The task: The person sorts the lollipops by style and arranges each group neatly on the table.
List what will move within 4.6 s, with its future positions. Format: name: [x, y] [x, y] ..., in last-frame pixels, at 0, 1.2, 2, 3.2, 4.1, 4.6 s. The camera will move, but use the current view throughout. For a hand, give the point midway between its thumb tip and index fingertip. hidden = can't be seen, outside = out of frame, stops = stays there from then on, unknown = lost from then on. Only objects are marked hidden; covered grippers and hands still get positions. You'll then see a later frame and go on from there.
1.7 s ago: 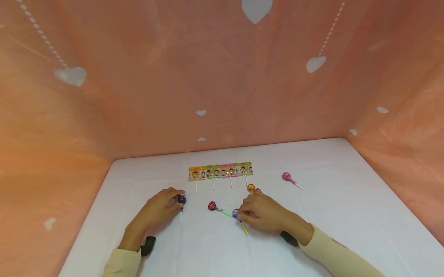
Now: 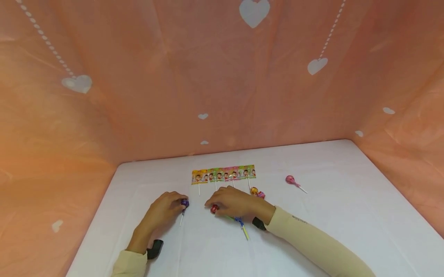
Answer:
red lollipop with green stick: [216, 209] [225, 207] [223, 205] [200, 200] [200, 204] [199, 204]
right hand: [208, 211] [218, 206] [216, 202] [193, 196] [194, 200] [195, 201]

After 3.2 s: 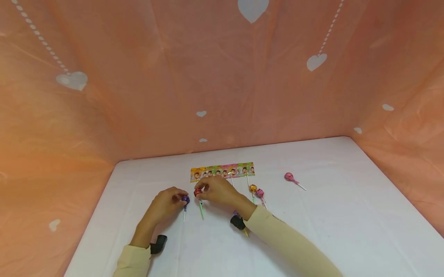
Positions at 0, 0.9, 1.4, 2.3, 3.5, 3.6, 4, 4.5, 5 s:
left hand: [183, 200] [183, 201] [184, 200] [183, 200] [192, 200] [193, 200] [186, 198] stops
right hand: [192, 195] [193, 199] [194, 199] [193, 199] [237, 211] [239, 211] [238, 213] [235, 215] [237, 209]

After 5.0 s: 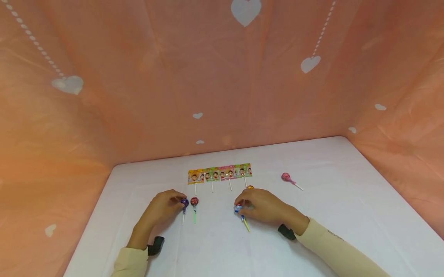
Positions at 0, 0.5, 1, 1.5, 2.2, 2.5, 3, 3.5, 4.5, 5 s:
blue lollipop with yellow stick: [240, 212] [236, 208] [229, 205] [233, 202] [220, 207] [217, 204] [213, 200] [207, 200] stops
right hand: [235, 210] [231, 206] [226, 200] [229, 196] [216, 202] [214, 199] [209, 196] [203, 196] stops

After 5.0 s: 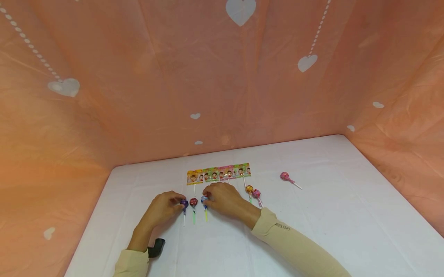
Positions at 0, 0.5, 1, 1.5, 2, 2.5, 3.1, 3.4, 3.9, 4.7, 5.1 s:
orange lollipop with green stick: [249, 192] [249, 192] [249, 192] [250, 192] [250, 193] [250, 193] [250, 189] [247, 189] [241, 191] [234, 194] [231, 195]
right hand: [200, 199] [211, 196] [236, 190] [245, 190] [246, 190] [246, 190] [246, 185] [243, 186] [237, 188] [230, 190] [225, 191]

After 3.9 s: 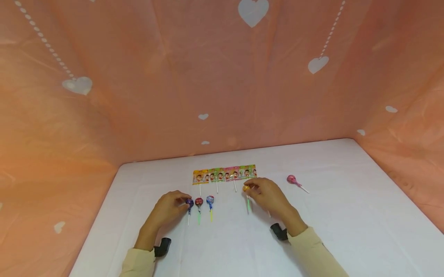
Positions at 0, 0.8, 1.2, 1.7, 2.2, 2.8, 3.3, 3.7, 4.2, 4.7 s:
orange lollipop with green stick: [247, 193] [240, 195] [236, 196] [230, 197] [225, 199] [222, 201] stops
right hand: [243, 189] [235, 191] [231, 192] [225, 194] [220, 195] [217, 199] [217, 199] [233, 193] [255, 191] [259, 194]

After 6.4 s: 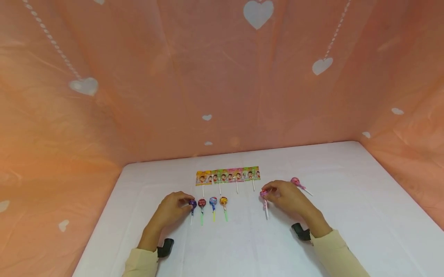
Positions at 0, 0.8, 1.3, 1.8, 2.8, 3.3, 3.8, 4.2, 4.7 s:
pink lollipop with white stick: [264, 199] [257, 200] [251, 201] [241, 200] [236, 201] stops
right hand: [261, 195] [253, 196] [247, 197] [237, 196] [232, 200] [232, 200] [232, 201] [232, 200] [256, 183]

